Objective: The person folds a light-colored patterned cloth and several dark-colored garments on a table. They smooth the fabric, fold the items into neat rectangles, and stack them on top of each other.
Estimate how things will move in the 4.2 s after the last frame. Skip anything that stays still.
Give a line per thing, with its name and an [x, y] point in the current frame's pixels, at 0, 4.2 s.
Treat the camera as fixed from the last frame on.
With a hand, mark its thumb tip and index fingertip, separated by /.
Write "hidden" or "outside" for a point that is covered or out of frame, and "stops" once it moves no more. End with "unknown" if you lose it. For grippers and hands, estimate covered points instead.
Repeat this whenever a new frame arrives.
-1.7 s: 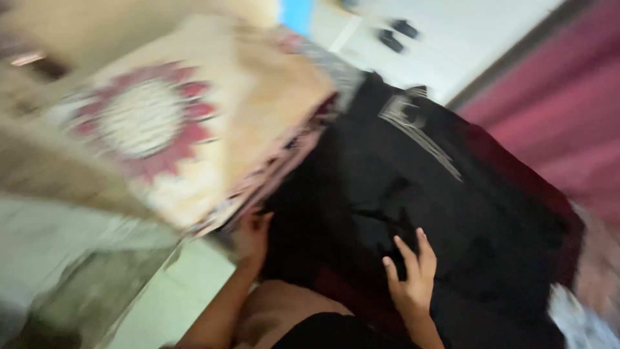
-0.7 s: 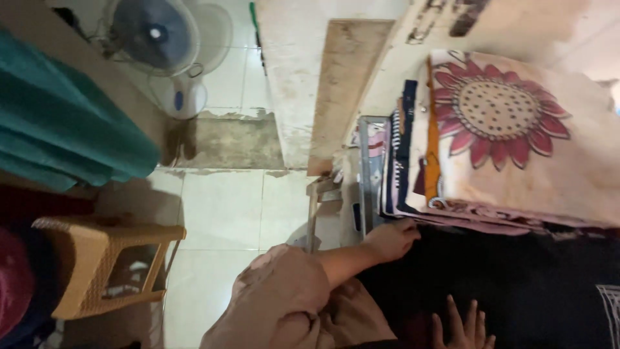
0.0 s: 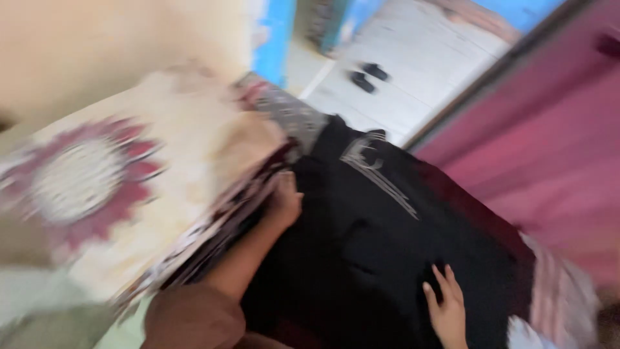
black garment with white trim: [373, 247] [375, 260]
right hand: [425, 283]/[435, 265] outside

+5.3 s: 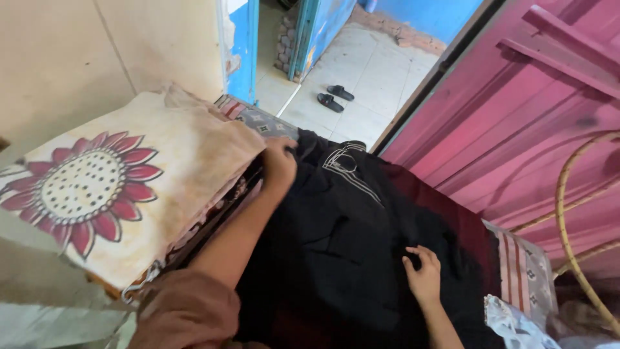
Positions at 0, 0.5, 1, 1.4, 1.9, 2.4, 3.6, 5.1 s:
black garment with white trim: [349, 247] [361, 241] [362, 244] [344, 273] [336, 277] [340, 285] [332, 262] [364, 281]
left hand: [287, 146]/[292, 140] [297, 145]/[277, 141] [299, 147]/[302, 143] [239, 231]/[245, 232] [243, 228]/[242, 226] [257, 217]/[247, 214] [259, 184]/[267, 174] unknown
right hand: [404, 258]/[410, 247] [444, 245]/[461, 220] [480, 265]/[487, 251] outside/[478, 334] outside/[458, 334] [346, 262]/[348, 250] [386, 275]/[357, 237] [415, 326]/[418, 316]

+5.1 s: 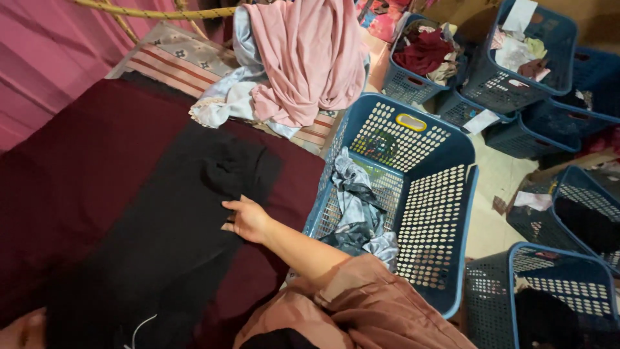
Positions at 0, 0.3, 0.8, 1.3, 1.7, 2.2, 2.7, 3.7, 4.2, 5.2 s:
black garment with white trim: [160, 247] [166, 274] [169, 264] [175, 268] [163, 271] [170, 247] [170, 269] [130, 293] [145, 281] [171, 267]
right hand: [226, 202]/[223, 191] [244, 200]/[241, 195] [248, 200]/[240, 196] [249, 196]/[241, 195] [255, 189]/[251, 191] [254, 190]/[249, 191] [260, 186]/[252, 187] [259, 162]/[263, 148] [278, 173]/[290, 157] [275, 161]/[284, 154]

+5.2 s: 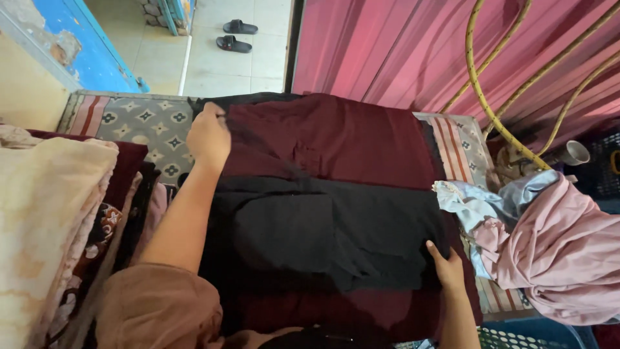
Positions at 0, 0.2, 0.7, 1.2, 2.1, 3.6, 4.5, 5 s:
black garment with white trim: [310, 233] [308, 238] [301, 229] [282, 226] [269, 235] [262, 238] [289, 249] [282, 237]
left hand: [222, 119]/[222, 116] [272, 121]/[277, 111] [352, 257]/[362, 253] [364, 255]/[363, 255] [370, 236]/[362, 225] [236, 179]/[224, 173] [217, 175]/[234, 177] [245, 196]/[228, 199]
right hand: [429, 243]/[435, 244] [428, 242]/[436, 242] [427, 238]/[430, 238] [417, 244]/[430, 230] [370, 248]/[376, 239] [216, 269]/[211, 253] [359, 207]/[344, 209] [322, 204]/[317, 207]

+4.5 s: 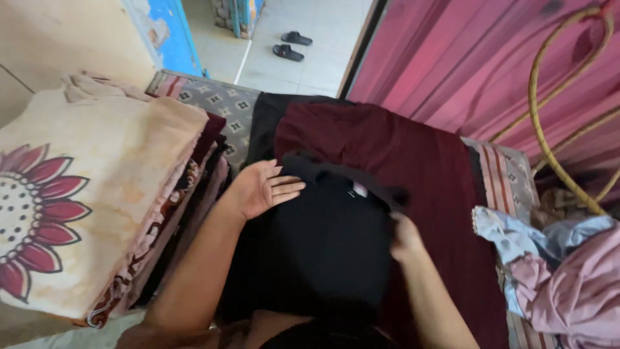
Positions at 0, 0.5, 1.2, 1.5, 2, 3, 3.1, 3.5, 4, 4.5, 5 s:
black garment with white trim: [325, 242] [317, 231] [340, 123] [66, 40] [155, 164] [102, 211] [98, 203] [122, 162] stops
maroon garment: [417, 194] [417, 194] [417, 194] [417, 194] [417, 194] [417, 194] [417, 194] [417, 194] [367, 205] [353, 200] [359, 215]
left hand: [274, 160]/[286, 165] [287, 186]/[270, 187] [179, 142]/[169, 106] outside [38, 74]/[49, 73] [148, 178]/[140, 131] [144, 170]/[138, 122] [251, 269]/[247, 250] [281, 297]/[262, 282] [286, 323]/[277, 306] [279, 318]/[269, 309]
right hand: [396, 215]/[380, 215] [362, 205]/[355, 208] [421, 162]/[418, 166] [243, 104]/[239, 92] [167, 128]/[161, 126] [253, 155]/[255, 133] [305, 169]/[309, 146] [449, 278]/[464, 270] [471, 308]/[494, 314] [470, 330]/[475, 328] outside

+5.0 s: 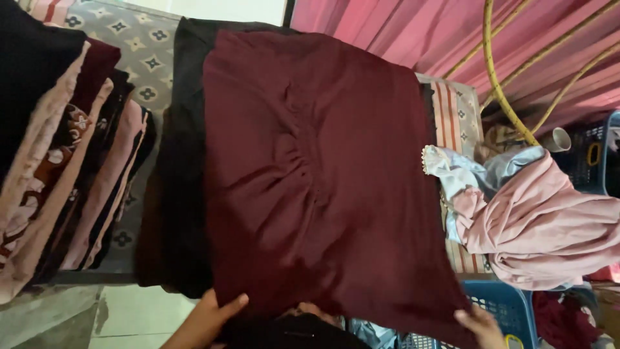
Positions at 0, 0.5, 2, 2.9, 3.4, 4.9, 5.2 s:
maroon garment: [325, 179] [317, 135] [300, 156] [296, 124] [298, 153] [309, 188] [313, 185]
left hand: [247, 294]/[236, 284] [223, 162]/[228, 155] [226, 157]/[215, 154] [218, 75]/[215, 64] [214, 94]/[219, 88] [306, 196]/[315, 173] [307, 233]/[313, 217]
right hand: [459, 307]/[456, 300] [458, 154]/[451, 144] [396, 153]/[399, 147] [296, 80]/[288, 53] [359, 105]/[350, 96] [435, 226]/[437, 213] [428, 198]/[444, 175]

